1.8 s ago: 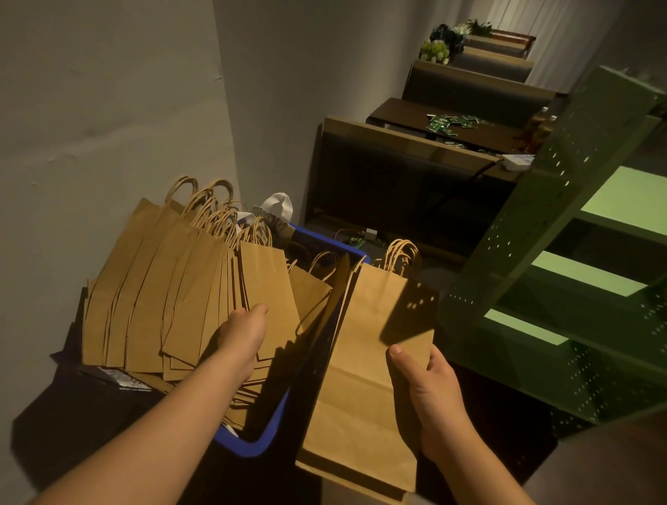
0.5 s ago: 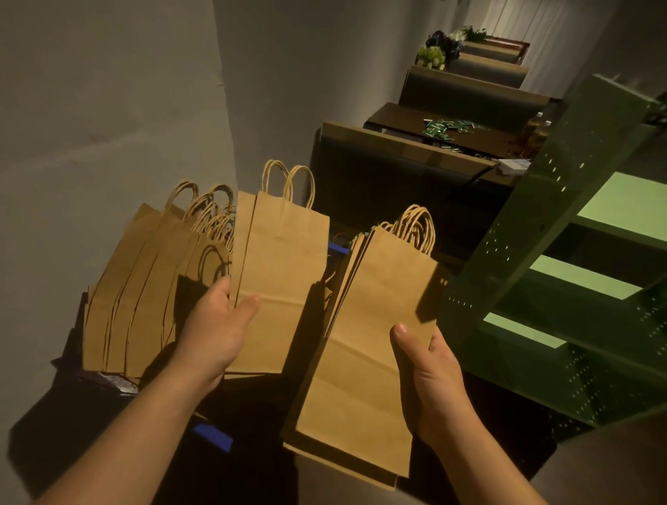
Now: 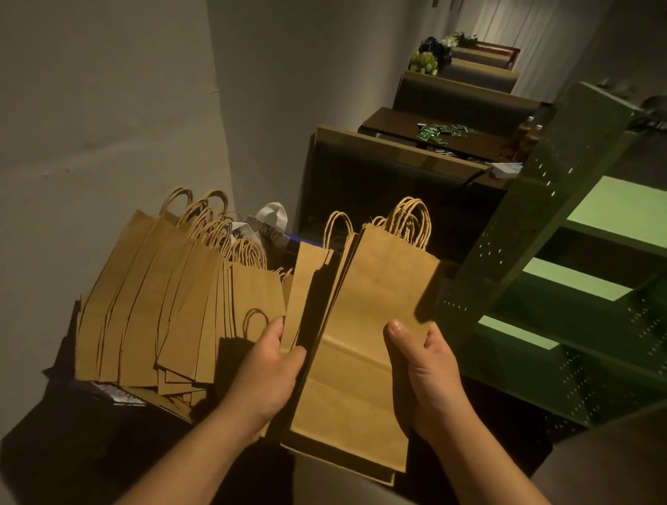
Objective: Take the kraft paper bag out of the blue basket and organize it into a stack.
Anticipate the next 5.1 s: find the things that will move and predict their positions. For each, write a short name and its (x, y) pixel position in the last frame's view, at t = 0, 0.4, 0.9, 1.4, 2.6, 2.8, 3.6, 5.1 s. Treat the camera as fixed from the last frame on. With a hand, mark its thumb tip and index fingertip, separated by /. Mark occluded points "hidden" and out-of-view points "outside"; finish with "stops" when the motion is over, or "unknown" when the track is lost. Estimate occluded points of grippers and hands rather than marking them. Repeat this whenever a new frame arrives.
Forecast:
stack of kraft paper bags: (365, 349) (366, 364) (359, 380) (364, 391) (369, 389) (368, 389) (368, 389) (363, 362)
kraft paper bag: (303, 307) (316, 314) hidden hidden hidden hidden hidden hidden
kraft paper bag: (257, 307) (257, 307) (257, 307) (257, 307) (262, 317) (267, 316) (273, 314) (304, 323)
left hand: (302, 338)/(279, 308) (350, 343)/(309, 308) (345, 333)/(313, 310) (352, 347)/(315, 324) (266, 342)/(239, 325) (267, 337)/(245, 313) (275, 348)/(253, 313) (294, 357)/(279, 323)
right hand: (391, 321)/(410, 309) (389, 332)/(393, 323) (377, 346)/(382, 335) (375, 354)/(377, 342) (378, 355)/(384, 343) (379, 355)/(384, 344) (378, 357)/(384, 347) (379, 329)/(395, 312)

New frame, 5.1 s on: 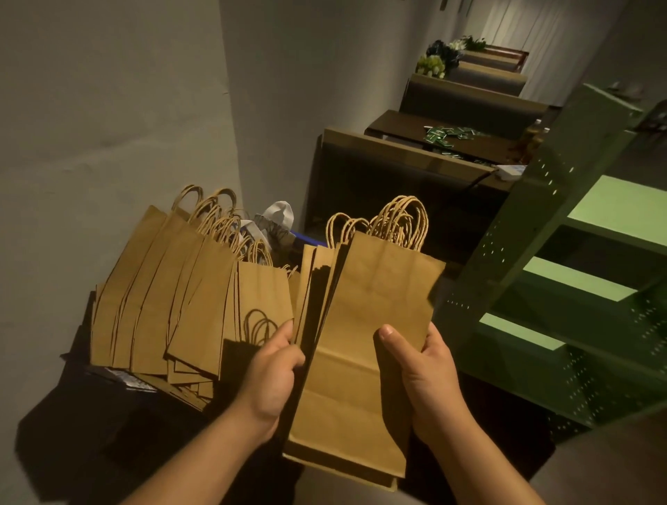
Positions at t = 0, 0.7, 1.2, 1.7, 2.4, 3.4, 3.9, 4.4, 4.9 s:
stack of kraft paper bags: (367, 354) (368, 388) (365, 384) (371, 374) (371, 372) (370, 376) (374, 377) (369, 372) (377, 335)
kraft paper bag: (265, 310) (265, 310) (265, 310) (265, 310) (275, 309) (279, 303) (280, 306) (281, 292) (280, 283)
left hand: (300, 349)/(286, 317) (366, 371)/(327, 336) (362, 351)/(321, 326) (294, 299)/(304, 305) (265, 309)/(243, 299) (281, 322)/(256, 317) (271, 312)/(242, 301) (260, 301)/(256, 294) (258, 287)/(260, 267)
right hand: (382, 322)/(399, 307) (378, 347)/(392, 337) (370, 353)/(373, 344) (379, 343)/(387, 345) (382, 341)/(388, 349) (381, 345)/(387, 352) (385, 348)/(392, 354) (382, 344)/(387, 343) (393, 303)/(395, 295)

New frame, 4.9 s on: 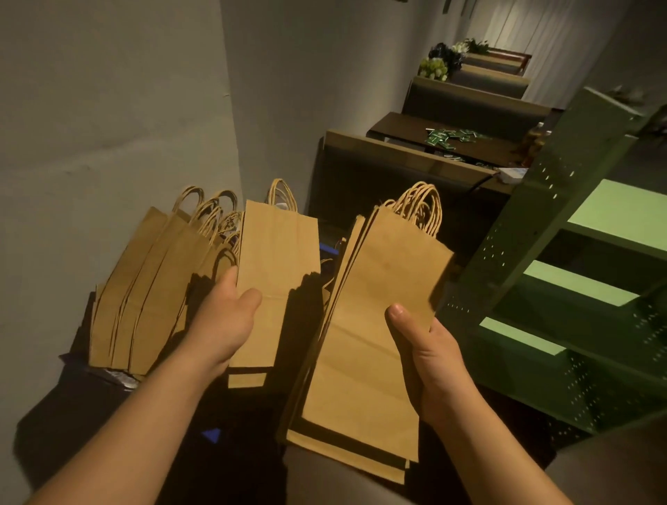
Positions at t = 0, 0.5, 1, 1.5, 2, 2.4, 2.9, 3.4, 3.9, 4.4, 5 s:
stack of kraft paper bags: (375, 338) (368, 350) (367, 375) (368, 389) (369, 381) (365, 377) (367, 378) (364, 379) (369, 379) (360, 378) (362, 385)
kraft paper bag: (276, 286) (309, 323) hidden hidden hidden hidden hidden hidden hidden hidden hidden
kraft paper bag: hidden (266, 320) (266, 320) (266, 320) (266, 320) (266, 320) (266, 320) (266, 320) (283, 319) (264, 317) (273, 320)
left hand: (257, 289)/(259, 269) (305, 343)/(303, 327) (354, 350)/(320, 324) (367, 351)/(318, 328) (312, 306)/(308, 310) (245, 306)/(203, 281) (237, 316)/(232, 283) (265, 340)/(231, 301) (265, 323)/(250, 314) (244, 313)/(238, 306) (256, 331)/(240, 296)
right hand: (391, 306)/(394, 298) (383, 318)/(394, 304) (370, 337)/(395, 332) (366, 354)/(372, 345) (369, 349)/(381, 347) (368, 344)/(375, 348) (371, 345)/(369, 355) (371, 346)/(372, 360) (373, 345)/(380, 360) (365, 344)/(372, 351) (366, 355)/(376, 355)

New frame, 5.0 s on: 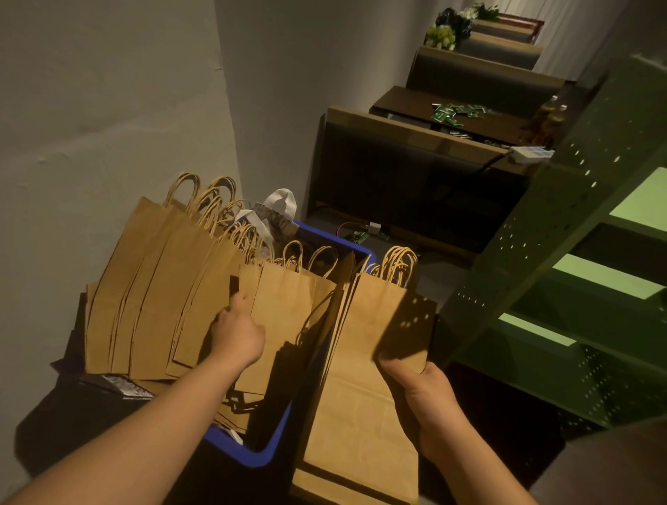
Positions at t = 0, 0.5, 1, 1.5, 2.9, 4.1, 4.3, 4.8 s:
stack of kraft paper bags: (372, 387) (364, 364) (373, 339) (390, 386) (454, 463) (475, 504) outside outside
kraft paper bag: (278, 328) (263, 303) (301, 319) hidden hidden hidden hidden hidden
left hand: (260, 326)/(242, 290) (256, 283)/(245, 257) (272, 272)/(284, 248) (316, 332)/(310, 316) (414, 401)/(368, 385) outside/(432, 444) (461, 475)/(411, 415) outside
right hand: (377, 357)/(387, 355) (377, 334)/(390, 319) (388, 312)/(394, 287) (398, 351)/(414, 318) (433, 430)/(446, 395) outside outside outside

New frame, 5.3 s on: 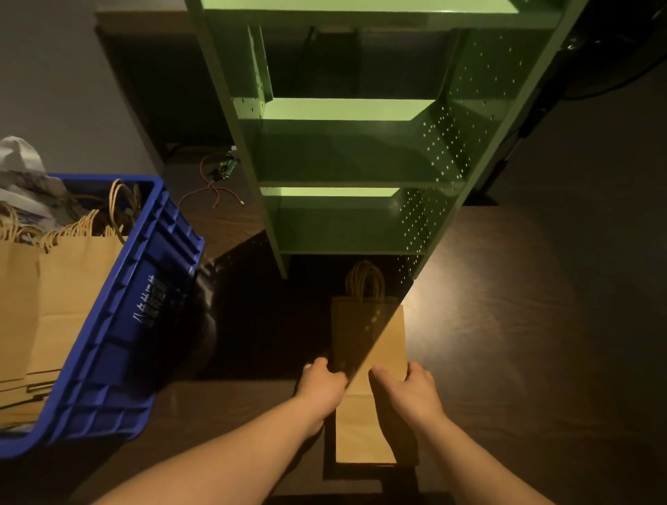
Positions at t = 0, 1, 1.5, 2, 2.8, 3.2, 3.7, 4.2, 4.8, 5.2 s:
stack of kraft paper bags: (370, 380) (315, 327) stops
kraft paper bag: (69, 304) (69, 304) (69, 304) (63, 291) (71, 284) (72, 293) outside (61, 300) (93, 307) (87, 311)
kraft paper bag: (15, 310) (15, 310) (15, 310) (15, 310) (15, 310) (15, 310) (15, 310) (15, 310) (15, 310) (29, 294)
left hand: (344, 369)/(329, 355) (145, 280)/(159, 280) (34, 304)/(35, 300) (72, 311)/(47, 310) (77, 315)/(36, 299) (49, 314)/(45, 308) outside (12, 297)/(15, 275) outside outside
right hand: (373, 362)/(389, 366) (194, 285)/(191, 288) (90, 267)/(87, 267) (126, 288)/(121, 279) (154, 297)/(163, 287) (154, 305)/(157, 299) (22, 263)/(38, 257) (60, 277)/(69, 276) (97, 282)/(132, 296) (91, 287)/(125, 300)

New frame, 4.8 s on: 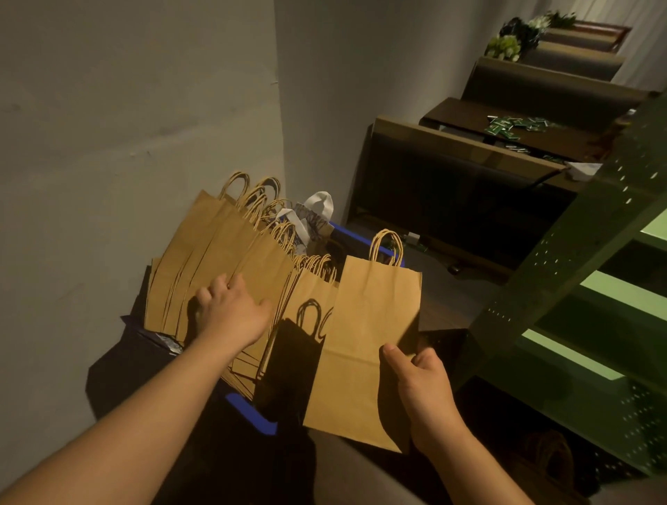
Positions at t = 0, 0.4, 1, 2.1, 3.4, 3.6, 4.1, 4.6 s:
kraft paper bag: (367, 354) (362, 355) (356, 362) (365, 350) (344, 365) (340, 365) (338, 369) (348, 372)
kraft paper bag: (261, 281) (269, 291) (263, 303) (309, 345) hidden hidden hidden hidden
kraft paper bag: (219, 258) (219, 258) (219, 258) (219, 258) (219, 258) (219, 258) (241, 267) (242, 280)
left hand: (269, 299)/(239, 271) (255, 298)/(249, 283) (254, 311)/(241, 297) (321, 302)/(310, 300) (242, 291)/(219, 265) (234, 295)/(189, 263) (246, 305)/(227, 259) (226, 283)/(215, 254)
right hand: (385, 341)/(395, 362) (381, 342)/(391, 363) (373, 345)/(381, 363) (387, 334)/(397, 332) (364, 342)/(372, 328) (359, 339)/(366, 326) (356, 342)/(364, 327) (366, 348)/(373, 345)

